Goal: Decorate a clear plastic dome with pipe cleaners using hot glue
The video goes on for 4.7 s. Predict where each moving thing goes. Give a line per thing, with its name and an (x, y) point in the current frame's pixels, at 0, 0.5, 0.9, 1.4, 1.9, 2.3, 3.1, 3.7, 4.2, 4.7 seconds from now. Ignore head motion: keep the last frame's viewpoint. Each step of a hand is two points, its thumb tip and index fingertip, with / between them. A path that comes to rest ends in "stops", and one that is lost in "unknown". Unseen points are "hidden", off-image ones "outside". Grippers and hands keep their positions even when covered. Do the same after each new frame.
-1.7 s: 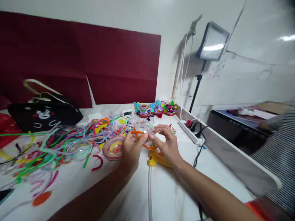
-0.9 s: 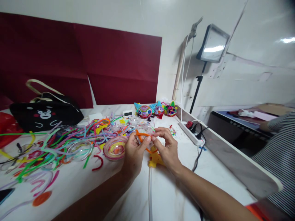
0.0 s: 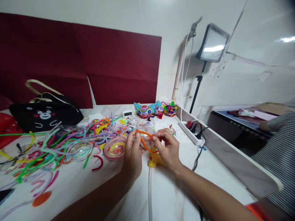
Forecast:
left hand: (140, 133)/(142, 133) (144, 134)/(143, 133) (145, 134)/(142, 132) (145, 135)/(143, 133) (146, 135)/(143, 134) (146, 134)/(145, 134) (147, 136)/(143, 136) (146, 136)/(142, 132) (143, 134)/(140, 135) (143, 134)/(140, 134)
right hand: (155, 137)/(154, 138) (155, 136)/(155, 138) (155, 135)/(155, 137) (156, 136)/(154, 139) (156, 136)/(155, 140) (155, 137)/(155, 141) (157, 140)/(147, 134) (154, 142)/(144, 135) (154, 142)/(145, 135) (153, 136)/(155, 139)

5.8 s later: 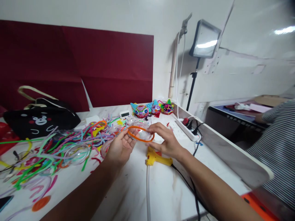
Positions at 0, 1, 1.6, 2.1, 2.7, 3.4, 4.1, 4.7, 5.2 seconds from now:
clear plastic dome: (140, 131) (140, 128) (138, 128) (136, 130) (134, 133) (137, 133) stops
orange pipe cleaner: (141, 135) (140, 132) (139, 132) (136, 134) (135, 136) (139, 137) (140, 137) (139, 140) (138, 140)
left hand: (128, 131)/(130, 128) (124, 129)/(128, 125) (123, 130)/(126, 125) (122, 133)/(125, 128) (121, 138)/(123, 133) (127, 139)/(131, 133) (129, 139)/(134, 134) (128, 141)/(133, 138) (128, 141)/(134, 137)
right hand: (147, 145)/(146, 132) (149, 139)/(152, 126) (149, 136)/(151, 127) (148, 138)/(149, 129) (145, 140)/(147, 131) (150, 137)/(150, 130) (151, 135)/(150, 128) (156, 138)/(141, 135) (153, 139)/(140, 137)

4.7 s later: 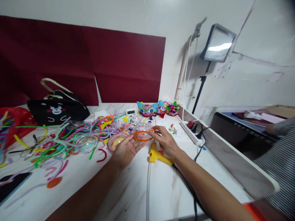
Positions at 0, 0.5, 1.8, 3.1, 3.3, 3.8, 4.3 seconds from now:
left hand: (133, 136)/(138, 134) (133, 136)/(139, 133) (132, 134)/(138, 131) (131, 135)/(136, 132) (132, 135)/(138, 132) (132, 135)/(137, 132) (133, 132)/(131, 133)
right hand: (160, 137)/(146, 131) (157, 137)/(146, 133) (157, 138)/(145, 132) (153, 139)/(142, 134) (154, 139)/(143, 132) (156, 139)/(145, 131) (156, 141)/(147, 131)

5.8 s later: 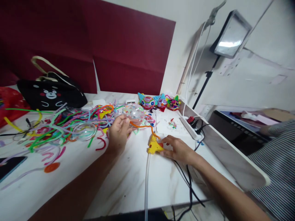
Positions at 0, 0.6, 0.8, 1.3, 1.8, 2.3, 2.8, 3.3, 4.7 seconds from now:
clear plastic dome: (134, 115) (136, 115) (135, 116) (133, 115) (139, 120) (142, 124) (143, 125) (145, 127) (142, 130)
orange pipe cleaner: (144, 126) (144, 129) (145, 130) (147, 127) (152, 132) (155, 134) (154, 137) (154, 140) (155, 144)
yellow hot glue gun: (155, 145) (157, 141) (161, 137) (159, 143) (157, 143) (159, 146) stops
left hand: (131, 118)/(129, 118) (134, 119)/(131, 119) (132, 118)/(130, 119) (126, 112)/(126, 115) (130, 119)/(132, 117) (131, 123)/(134, 121) (134, 123)/(136, 124) (140, 125)/(141, 124) (136, 127)/(139, 127)
right hand: (161, 152)/(160, 144) (161, 150)/(156, 138) (165, 145)/(160, 135) (161, 150)/(158, 136) (159, 146)/(159, 134) (161, 135)/(160, 135) (157, 136)/(157, 136) (157, 139)/(157, 138) (153, 141)/(154, 142)

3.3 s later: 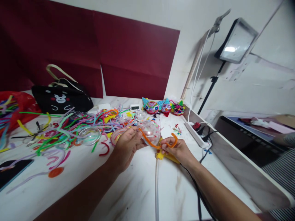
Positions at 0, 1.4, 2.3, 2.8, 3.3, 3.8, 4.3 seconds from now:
clear plastic dome: (150, 133) (147, 136) (148, 136) (144, 135) stops
orange pipe cleaner: (159, 147) (160, 152) (161, 153) (160, 147) (157, 144) (155, 142) (155, 141)
left hand: (145, 131)/(145, 130) (141, 133)/(143, 133) (156, 148)/(157, 145) (150, 142)/(150, 141) (147, 138)/(145, 138) (148, 138)/(143, 133) (149, 138)/(142, 136)
right hand: (162, 146)/(161, 145) (158, 149)/(159, 149) (158, 148)/(158, 150) (156, 147)/(156, 150) (152, 144)/(152, 146) (151, 144)/(150, 144) (152, 142)/(154, 144)

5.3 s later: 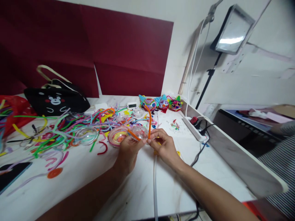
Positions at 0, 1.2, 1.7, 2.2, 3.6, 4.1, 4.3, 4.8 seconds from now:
clear plastic dome: (139, 134) (144, 136) (143, 136) (141, 132) (145, 131) stops
orange pipe cleaner: (149, 135) (147, 131) (144, 131) (142, 127) stops
yellow hot glue gun: (159, 147) (158, 146) (167, 137) (175, 134) (175, 145) (174, 146) stops
left hand: (148, 139)/(145, 135) (148, 139)/(146, 133) (143, 137)/(140, 132) (141, 134)/(140, 129) (145, 134)/(144, 131) stops
right hand: (148, 140)/(149, 140) (168, 155)/(160, 143) (170, 146)/(166, 134) (177, 142)/(168, 140) (178, 156)/(169, 153) unknown

